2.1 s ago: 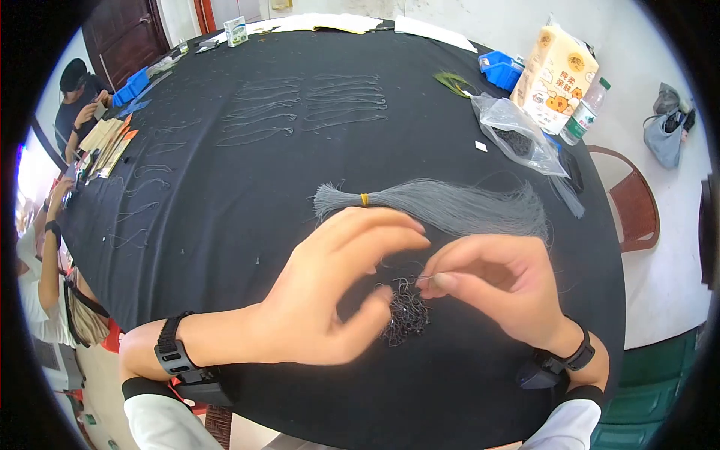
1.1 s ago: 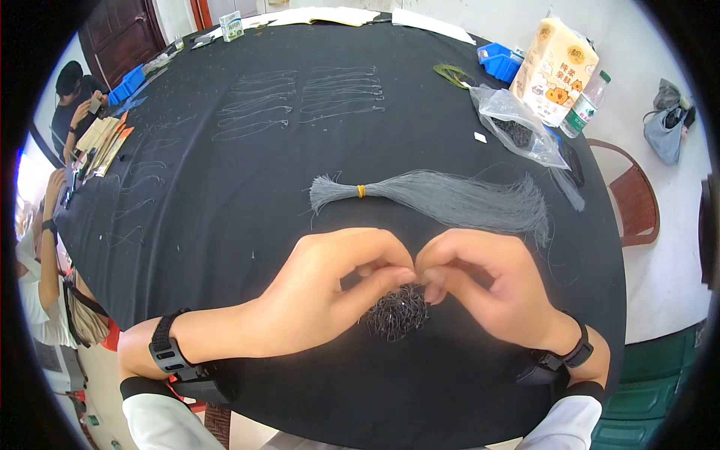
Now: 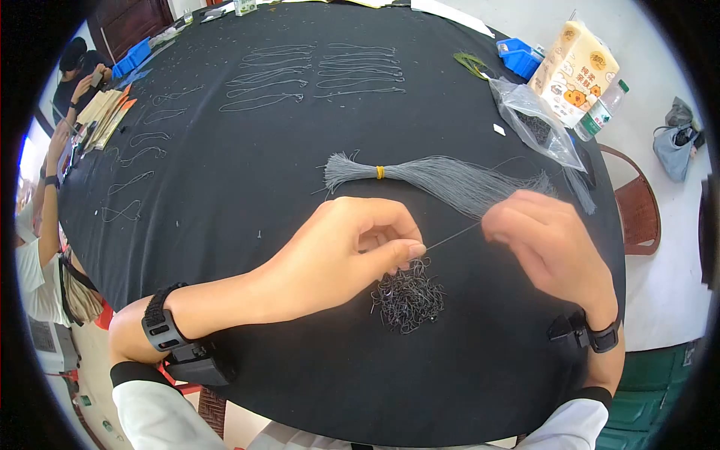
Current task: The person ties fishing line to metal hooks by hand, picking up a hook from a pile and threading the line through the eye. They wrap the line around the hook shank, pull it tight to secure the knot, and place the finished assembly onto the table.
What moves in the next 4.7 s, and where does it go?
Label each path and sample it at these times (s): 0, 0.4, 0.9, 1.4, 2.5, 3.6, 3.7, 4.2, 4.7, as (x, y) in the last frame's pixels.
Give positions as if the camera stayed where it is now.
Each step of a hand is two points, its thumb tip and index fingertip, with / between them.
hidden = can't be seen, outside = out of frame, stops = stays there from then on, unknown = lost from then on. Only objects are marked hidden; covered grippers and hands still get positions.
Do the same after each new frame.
grey fishing line with metal hook: (450, 237) (462, 234) (466, 235) (433, 242) (428, 258) (428, 258) (429, 261) (431, 257) (436, 268)
left hand: (418, 252)/(413, 256) (423, 255)/(416, 261) (419, 255)/(412, 255) (403, 250)/(419, 238) (403, 259)/(415, 251) (397, 254)/(409, 251) (396, 258)/(408, 252) (399, 253)/(415, 249) (398, 261)/(423, 257)
right hand: (506, 239)/(500, 232) (563, 193)/(563, 185) (577, 194)/(580, 190) (455, 256)/(458, 212) (440, 265)/(433, 257) (437, 272)/(435, 271) (440, 270)/(432, 269) (447, 260)/(430, 257) (445, 267)/(429, 269)

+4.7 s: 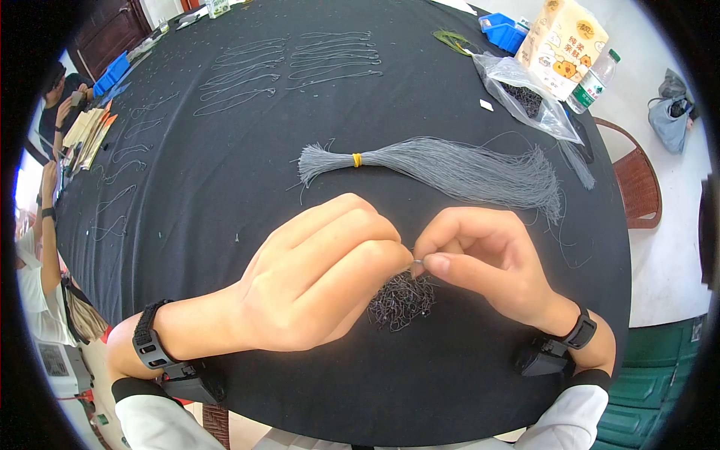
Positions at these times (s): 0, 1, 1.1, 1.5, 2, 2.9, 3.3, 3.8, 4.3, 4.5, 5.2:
grey fishing line with metal hook: (417, 262) (405, 232) (416, 224) (479, 247) (478, 293) (470, 299) (470, 282) (472, 280) (476, 276) (473, 303) (412, 250)
left hand: (375, 256)/(399, 252) (353, 226)/(378, 220) (358, 229)/(379, 226) (396, 373)/(414, 357) (428, 295)/(416, 265) (387, 238)/(390, 230) (375, 261)/(375, 249) (364, 231)/(370, 215) (376, 232)/(375, 224) (392, 245)/(393, 237) (396, 255)/(399, 241)
right hand: (427, 260)/(410, 263) (428, 243)/(426, 242) (446, 215)/(447, 206) (525, 114)/(501, 103) (508, 194)/(485, 148) (433, 238)/(430, 233) (443, 208)/(436, 218) (440, 213)/(435, 222) (441, 215)/(435, 224) (437, 232)/(428, 235) (422, 255)/(418, 252)

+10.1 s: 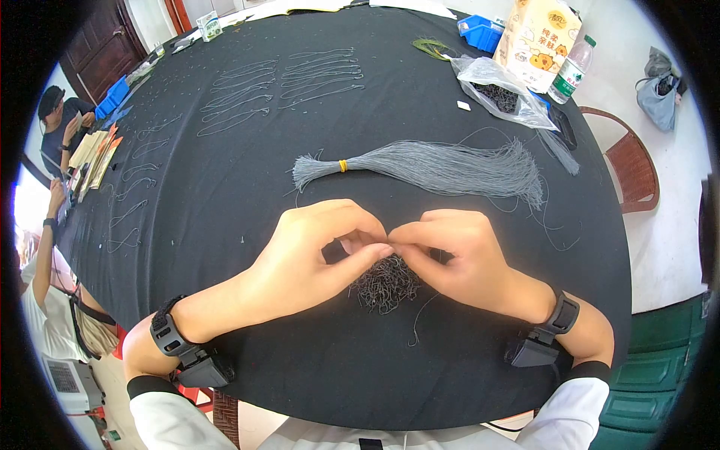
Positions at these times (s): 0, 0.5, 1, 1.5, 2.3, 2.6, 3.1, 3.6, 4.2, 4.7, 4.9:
grey fishing line with metal hook: (389, 242) (383, 242) (386, 238) (441, 237) (432, 216) (388, 231) (385, 234) (423, 245) (407, 236) (403, 232) (400, 228)
left hand: (378, 251)/(378, 237) (374, 244)/(376, 241) (371, 244)/(372, 236) (366, 221)/(369, 220) (323, 158)/(336, 163) (347, 176)/(362, 180) (355, 195)/(374, 201) (385, 257)/(390, 250) (380, 255)/(384, 246) (380, 242)/(387, 237) (377, 236)/(385, 225)
right hand: (400, 248)/(397, 241) (400, 250)/(395, 243) (398, 244)/(398, 243) (437, 312)/(448, 302) (491, 271)/(496, 265) (419, 292)/(422, 280) (423, 261)/(413, 235) (488, 192)/(479, 167) (424, 226)/(412, 200) (424, 213)/(405, 195) (421, 222)/(403, 202)

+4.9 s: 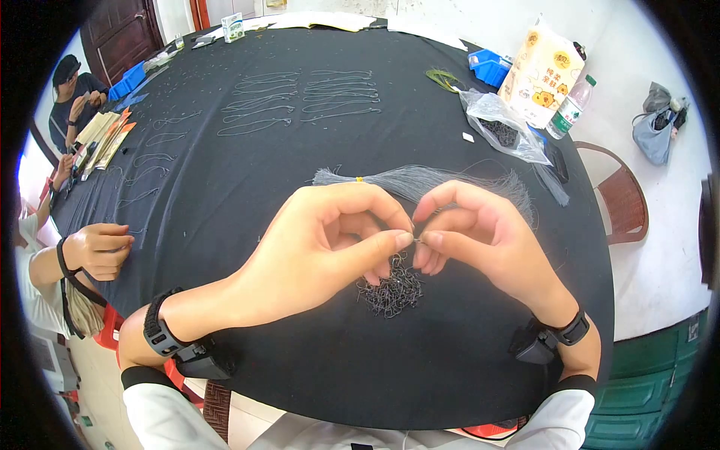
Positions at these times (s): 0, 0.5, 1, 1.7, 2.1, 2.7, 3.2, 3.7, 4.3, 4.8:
grey fishing line with metal hook: (416, 238) (415, 240) (413, 242) (404, 248) (401, 253) (412, 249) (408, 236) (409, 245) (402, 231) (408, 240)
left hand: (399, 243)/(404, 235) (399, 245)/(401, 238) (385, 247)/(385, 240) (388, 252)/(387, 249) (395, 257)/(395, 256) (402, 257)/(402, 259) (395, 229)/(397, 236) (398, 241)/(398, 251) (391, 226)/(393, 223) (382, 244)/(384, 236)
right hand: (434, 235)/(418, 219) (431, 241)/(424, 216) (430, 246)/(419, 225) (414, 255)/(419, 249) (419, 270)/(419, 252) (423, 237)/(417, 235) (409, 252)/(395, 260) (415, 235)/(397, 242) (414, 252)/(396, 257) (412, 262)/(410, 258)

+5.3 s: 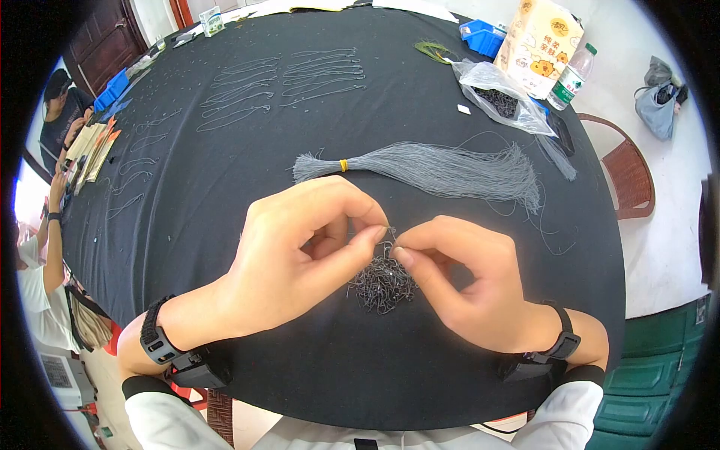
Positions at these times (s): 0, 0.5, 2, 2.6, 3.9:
grey fishing line with metal hook: (393, 234) (402, 244) (402, 247) (400, 243) (404, 250)
left hand: (359, 239)/(367, 227) (365, 253)/(382, 237) (368, 256)/(381, 242) (365, 254)/(378, 238) (375, 262)/(385, 249)
right hand: (403, 258)/(402, 251) (418, 248)/(422, 243) (416, 246)/(415, 239) (418, 253)/(419, 240) (408, 241)/(394, 247)

